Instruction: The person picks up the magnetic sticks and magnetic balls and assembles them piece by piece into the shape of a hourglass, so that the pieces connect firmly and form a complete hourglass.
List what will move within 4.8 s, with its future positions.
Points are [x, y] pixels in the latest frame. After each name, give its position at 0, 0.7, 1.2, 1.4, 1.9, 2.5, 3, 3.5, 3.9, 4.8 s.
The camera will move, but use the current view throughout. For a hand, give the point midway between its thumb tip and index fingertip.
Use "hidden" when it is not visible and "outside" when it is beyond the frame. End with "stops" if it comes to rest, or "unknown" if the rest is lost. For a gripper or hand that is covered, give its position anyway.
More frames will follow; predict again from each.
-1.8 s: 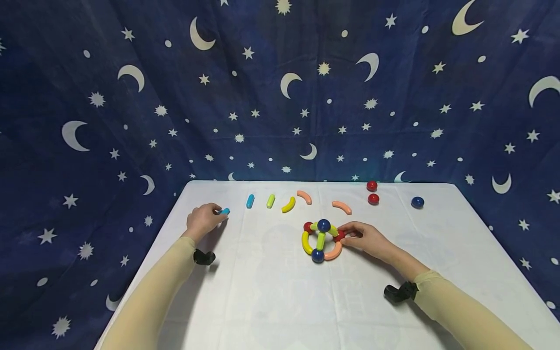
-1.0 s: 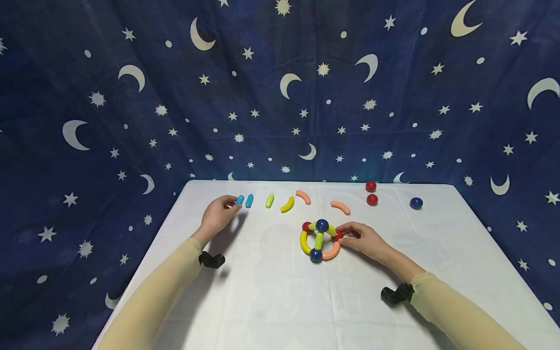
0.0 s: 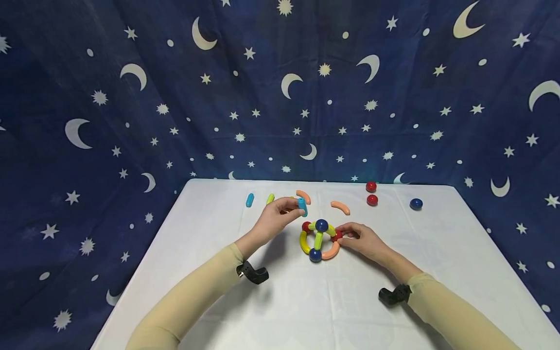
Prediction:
blue magnetic stick: [303, 206] [312, 212] [314, 214] [313, 214] [315, 216] [315, 211] [317, 209] [324, 218] stops
left hand: [306, 209] [314, 216] [316, 217] [317, 217] [315, 238] [309, 248] [298, 231] [307, 227] [310, 226] [248, 198]
right hand: [339, 236] [339, 236] [339, 236] [339, 236] [339, 236] [339, 241] [325, 258] [328, 257] [336, 247] [336, 247]

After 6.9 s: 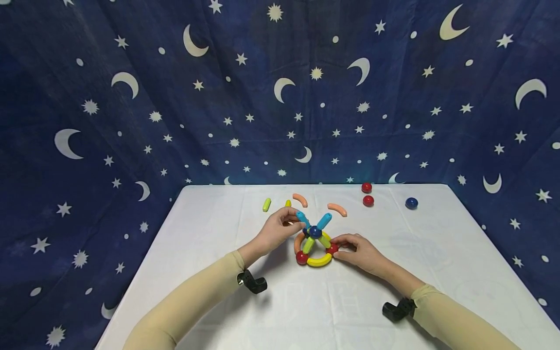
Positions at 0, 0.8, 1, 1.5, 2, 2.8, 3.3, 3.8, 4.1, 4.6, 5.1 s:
red magnetic ball: [368, 201] [368, 201] [368, 201] [368, 201] [368, 201] [368, 201] [368, 201] [367, 200] [368, 200] [360, 190] [326, 192]
left hand: [305, 222] [310, 224] [311, 225] [314, 232] [316, 234] [313, 227] [310, 223] stops
right hand: [334, 249] [334, 248] [334, 249] [334, 248] [334, 251] [357, 221] [378, 200] [374, 200] [374, 201] [365, 188] [330, 193]

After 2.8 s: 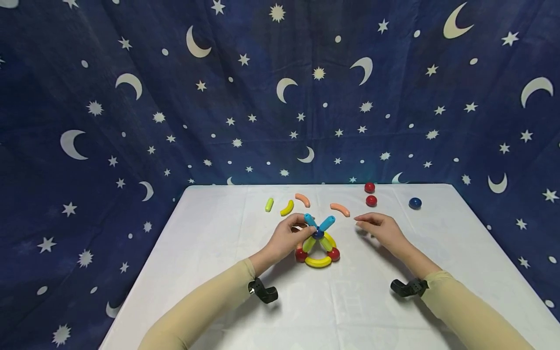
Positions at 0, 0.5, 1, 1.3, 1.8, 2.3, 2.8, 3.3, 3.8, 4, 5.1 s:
red magnetic ball: [372, 201] [372, 201] [370, 200] [371, 200] [363, 190] [329, 192] [305, 203] [303, 209] stops
left hand: [315, 227] [313, 223] [312, 223] [312, 223] [312, 222] [311, 221] [311, 221] [310, 222] [317, 223] [323, 224] [327, 230]
right hand: [360, 221] [381, 200] [377, 200] [377, 201] [368, 188] [333, 193] [308, 203] [305, 209] [307, 204] [312, 200] [382, 190]

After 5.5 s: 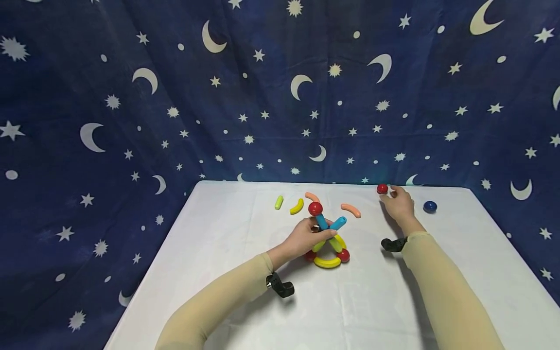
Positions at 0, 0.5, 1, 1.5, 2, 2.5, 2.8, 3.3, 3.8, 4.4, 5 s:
red magnetic ball: [382, 189] [380, 189] [380, 201] [380, 214] [368, 209] [356, 215] [354, 216] [348, 213] stops
right hand: [392, 191] [385, 188] [383, 201] [381, 214] [366, 209] [353, 214] [351, 215] [347, 211] stops

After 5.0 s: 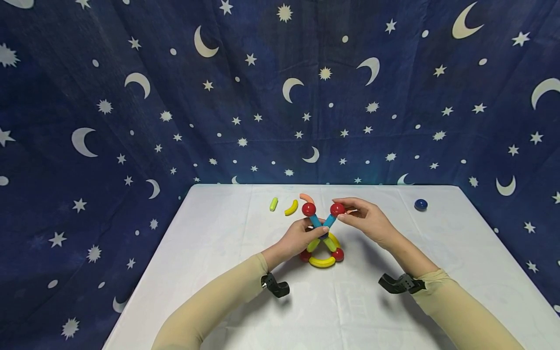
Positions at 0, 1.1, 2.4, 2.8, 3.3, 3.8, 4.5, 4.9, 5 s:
peach curved magnetic stick: [343, 208] [343, 208] [348, 212] [348, 210] [343, 199] [337, 192] [334, 192] [330, 192] [328, 193]
right hand: [339, 209] [356, 200] [348, 208] [349, 211] [347, 202] [340, 195] [336, 192] [333, 191] [330, 191]

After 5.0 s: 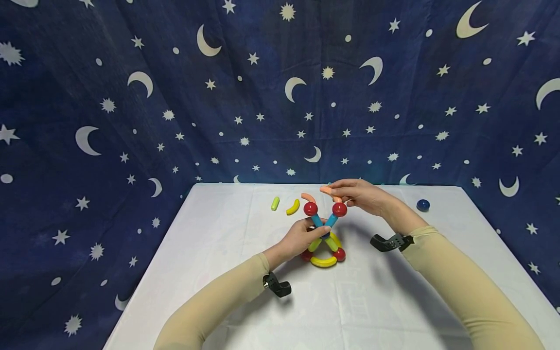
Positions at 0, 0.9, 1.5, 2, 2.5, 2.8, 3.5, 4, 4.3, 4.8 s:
blue magnetic stick: [317, 221] [316, 220] [315, 219] [315, 219] [315, 220] [316, 221] [315, 221] [317, 219] [322, 215] [331, 215]
red magnetic ball: [311, 209] [310, 208] [308, 206] [308, 207] [307, 208] [307, 208] [307, 207] [309, 203] [322, 199] [337, 200]
red magnetic ball: [339, 209] [341, 209] [343, 209] [342, 208] [343, 209] [343, 209] [342, 209] [344, 213] [344, 224] [342, 229]
peach curved magnetic stick: [331, 193] [325, 198] [326, 201] [325, 201] [325, 203] [325, 203] [325, 202] [329, 203] [338, 206] [348, 213]
left hand: [332, 228] [331, 227] [331, 225] [330, 226] [330, 225] [330, 231] [316, 251] [313, 247] [313, 236] [318, 227]
right hand: [332, 191] [322, 195] [323, 197] [323, 198] [323, 200] [322, 200] [324, 200] [328, 202] [340, 208] [349, 216]

